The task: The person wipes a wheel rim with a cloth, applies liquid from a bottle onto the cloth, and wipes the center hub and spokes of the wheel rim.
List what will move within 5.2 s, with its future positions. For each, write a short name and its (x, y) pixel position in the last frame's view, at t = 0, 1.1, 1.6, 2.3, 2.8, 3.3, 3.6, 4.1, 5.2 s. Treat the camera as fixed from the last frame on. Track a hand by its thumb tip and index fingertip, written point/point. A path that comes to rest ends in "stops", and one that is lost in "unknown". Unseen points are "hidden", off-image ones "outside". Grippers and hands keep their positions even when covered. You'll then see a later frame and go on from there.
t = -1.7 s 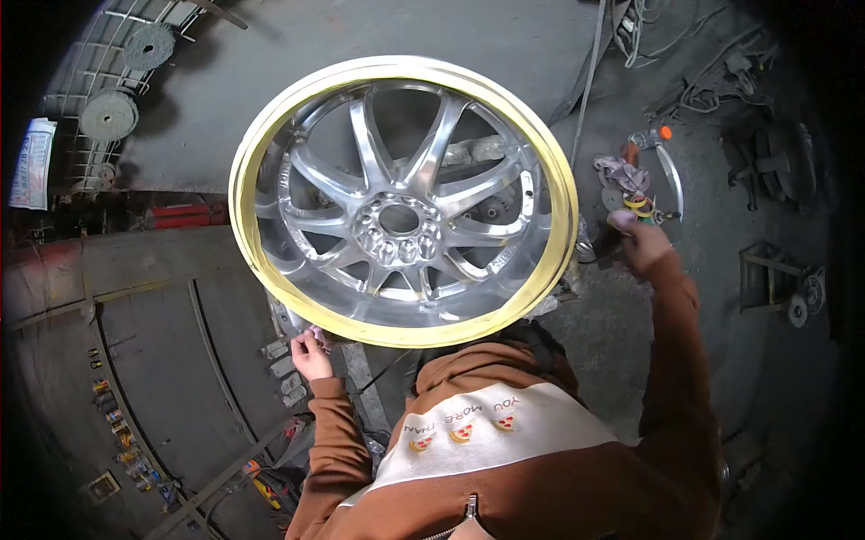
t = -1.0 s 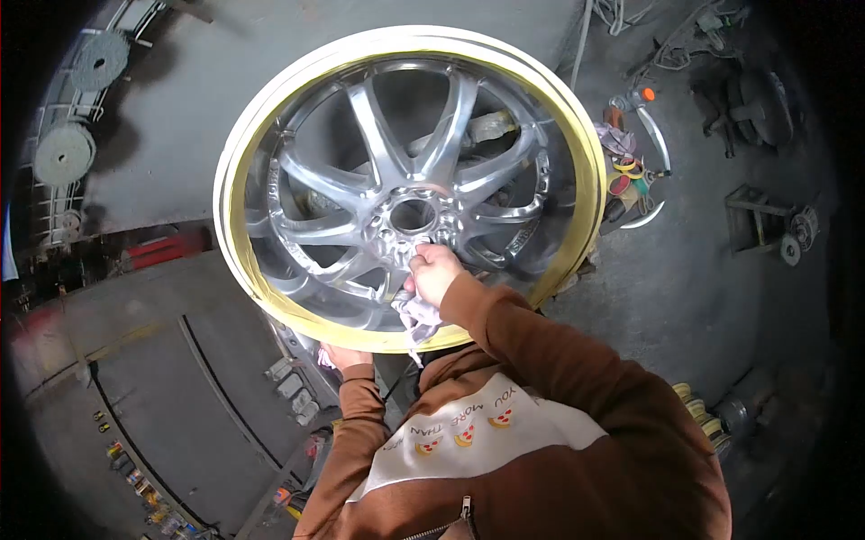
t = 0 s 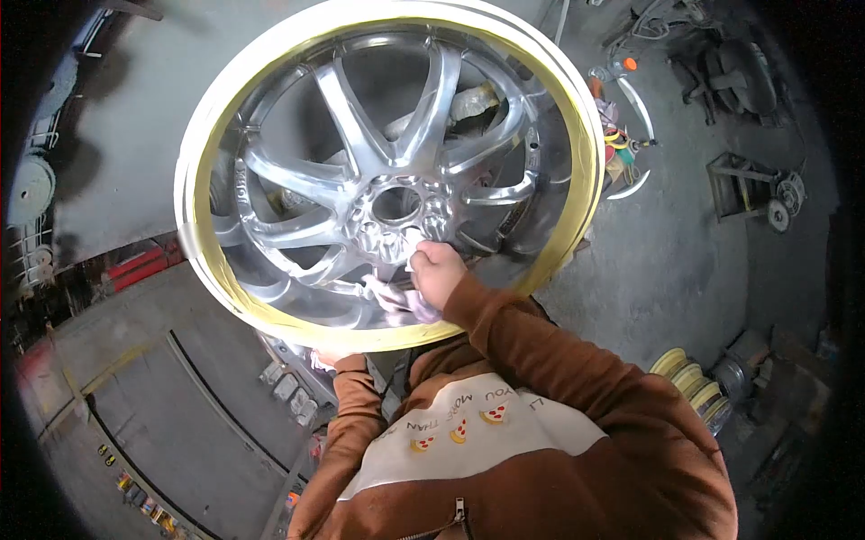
pale lilac wiping cloth: (401, 293) (418, 251) (422, 262) (429, 251) (407, 316) (414, 238) (411, 233) (420, 277) (407, 290)
left hand: (332, 327)/(328, 331) (336, 327)/(331, 331) (351, 319)/(335, 315) (329, 322)/(326, 329) (329, 324)/(326, 330) (328, 324)/(326, 331) (329, 326)/(325, 331) (338, 320)/(330, 319) (341, 314)/(322, 311)
right hand: (412, 259)/(410, 269) (426, 273)/(429, 275) (430, 273)/(437, 269) (440, 268)/(449, 257) (406, 262)/(399, 269) (424, 259)/(435, 248) (423, 254)/(434, 243) (423, 257)/(423, 247) (400, 259)/(402, 254)

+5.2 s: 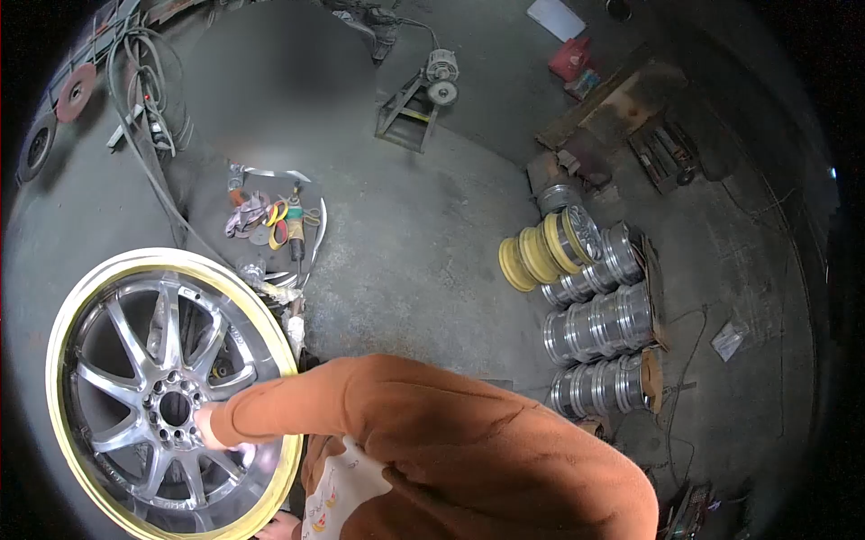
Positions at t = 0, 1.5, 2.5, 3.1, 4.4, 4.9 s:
pale lilac wiping cloth: (243, 450) (207, 418) (237, 433) (254, 363) (326, 489) (367, 406)
left hand: (256, 507)/(248, 518) (260, 514)/(265, 523) (264, 532)/(266, 533) (229, 370)/(228, 381) (327, 521)/(302, 515) (370, 419)/(344, 400)
right hand: (217, 437)/(217, 433) (220, 425)/(225, 420) (209, 407)/(217, 420) (218, 339)/(220, 341) (309, 443)/(294, 440) (331, 436)/(306, 430)

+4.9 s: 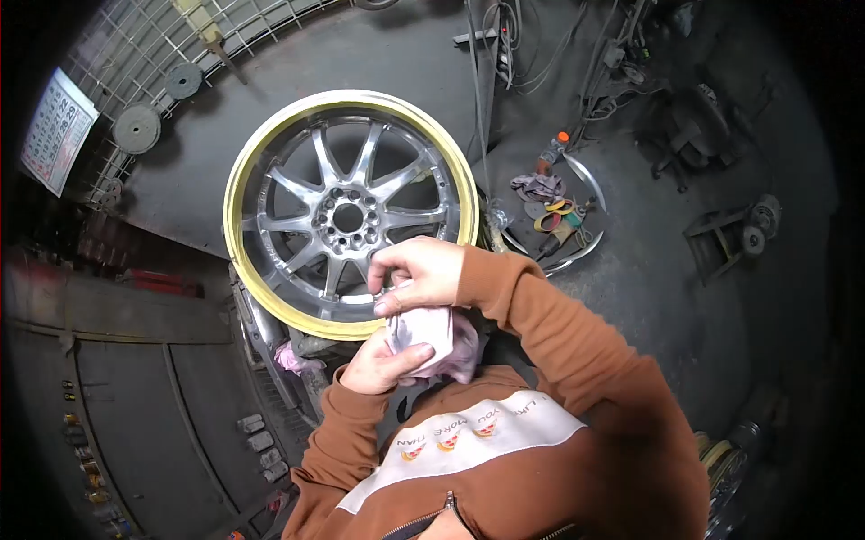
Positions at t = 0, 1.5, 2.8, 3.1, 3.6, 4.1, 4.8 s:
pale lilac wiping cloth: (435, 340) (500, 218) (360, 272) (358, 252) (355, 246) stops
left hand: (423, 348)/(432, 323) (512, 227)/(500, 231) (366, 248)/(364, 253) (362, 248)/(365, 247) (359, 259)/(356, 265) (354, 259)/(343, 266) (349, 255)/(343, 265)
right hand: (387, 311)/(384, 295) (506, 217)/(496, 206) (471, 144)/(458, 145) (456, 153)/(447, 154) (446, 166)/(449, 151) stops

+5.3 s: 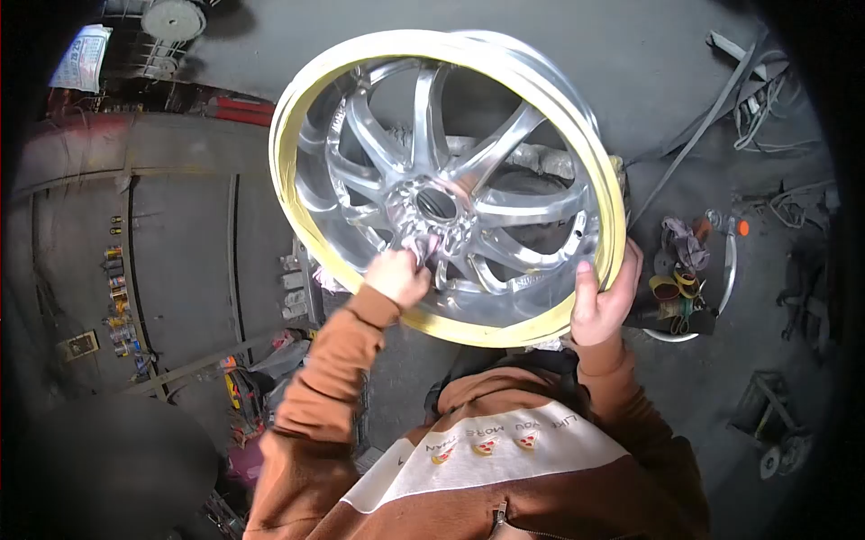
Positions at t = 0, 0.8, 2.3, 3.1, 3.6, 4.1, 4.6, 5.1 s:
pale lilac wiping cloth: (418, 250) (447, 247) (447, 269) (448, 256) (451, 254) (451, 247) (425, 265) (430, 271)
left hand: (423, 265)/(421, 262) (438, 266)/(429, 270) (461, 278)/(460, 282) (453, 272)/(446, 269) (457, 271)/(455, 271) (445, 265)/(440, 270) (423, 281)/(418, 271) (440, 286)/(439, 284)

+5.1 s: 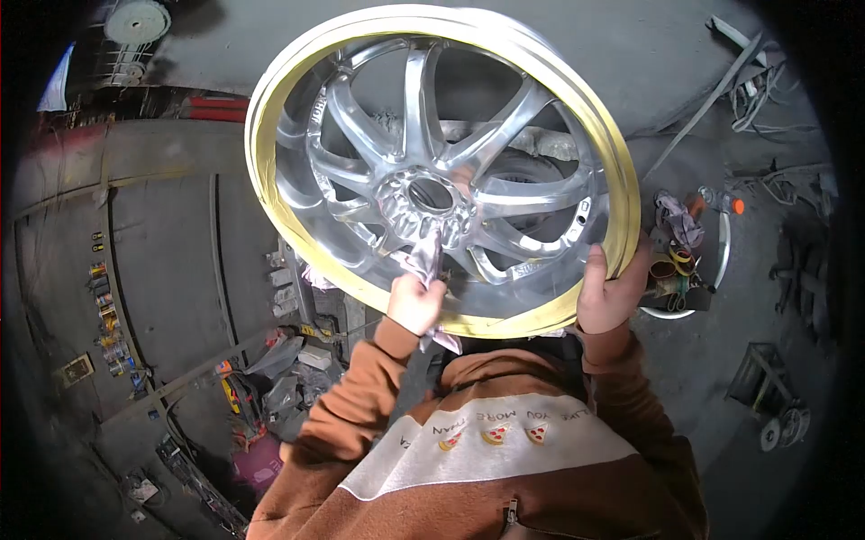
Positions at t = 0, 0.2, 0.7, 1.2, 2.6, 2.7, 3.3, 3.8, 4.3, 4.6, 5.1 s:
pale lilac wiping cloth: (426, 265) (444, 265) (435, 265) (439, 242) (440, 272) (435, 264) (440, 271) (429, 268) (420, 269) (403, 260) (401, 259)
left hand: (438, 281)/(436, 278) (453, 290)/(445, 271) (448, 285)/(441, 278) (440, 269)/(429, 274) (450, 295)/(445, 260) (443, 291)/(438, 260) (449, 293)/(437, 265) (430, 284)/(423, 270) (426, 289)/(414, 248) (416, 282)/(402, 243) (417, 281)/(413, 284)

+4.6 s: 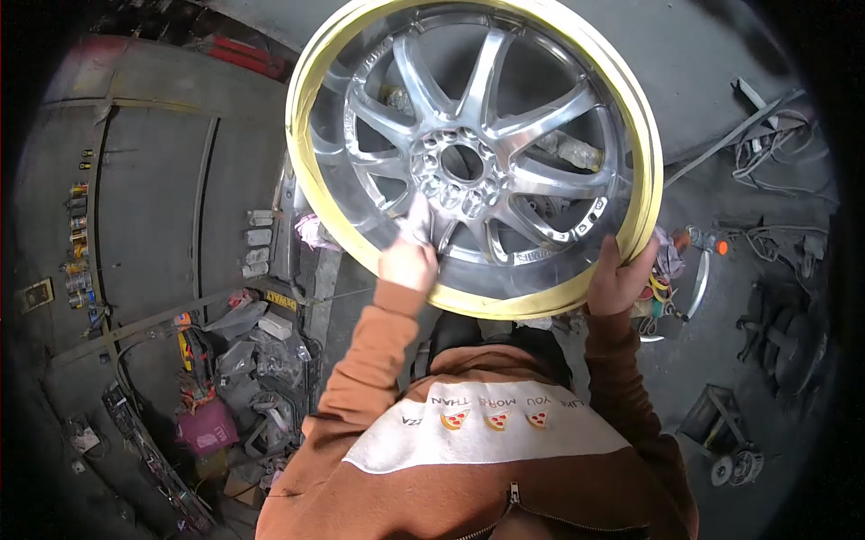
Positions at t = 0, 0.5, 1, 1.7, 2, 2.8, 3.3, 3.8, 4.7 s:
pale lilac wiping cloth: (418, 221) (415, 221) (409, 214) (407, 219) (399, 271) (423, 343) hidden hidden hidden
left hand: (425, 246)/(421, 205) (427, 246)/(420, 249) (422, 237)/(417, 232) (412, 240)/(416, 207) (411, 286)/(412, 262) (430, 343)/(430, 332) (427, 330)/(423, 321) stops
right hand: (609, 239)/(630, 223) (611, 239)/(632, 224) (610, 239)/(632, 224) (617, 234)/(636, 223) (623, 233)/(637, 228) (630, 242)/(641, 227) (627, 243)/(646, 226) (624, 247)/(643, 227) (611, 268)/(642, 268)

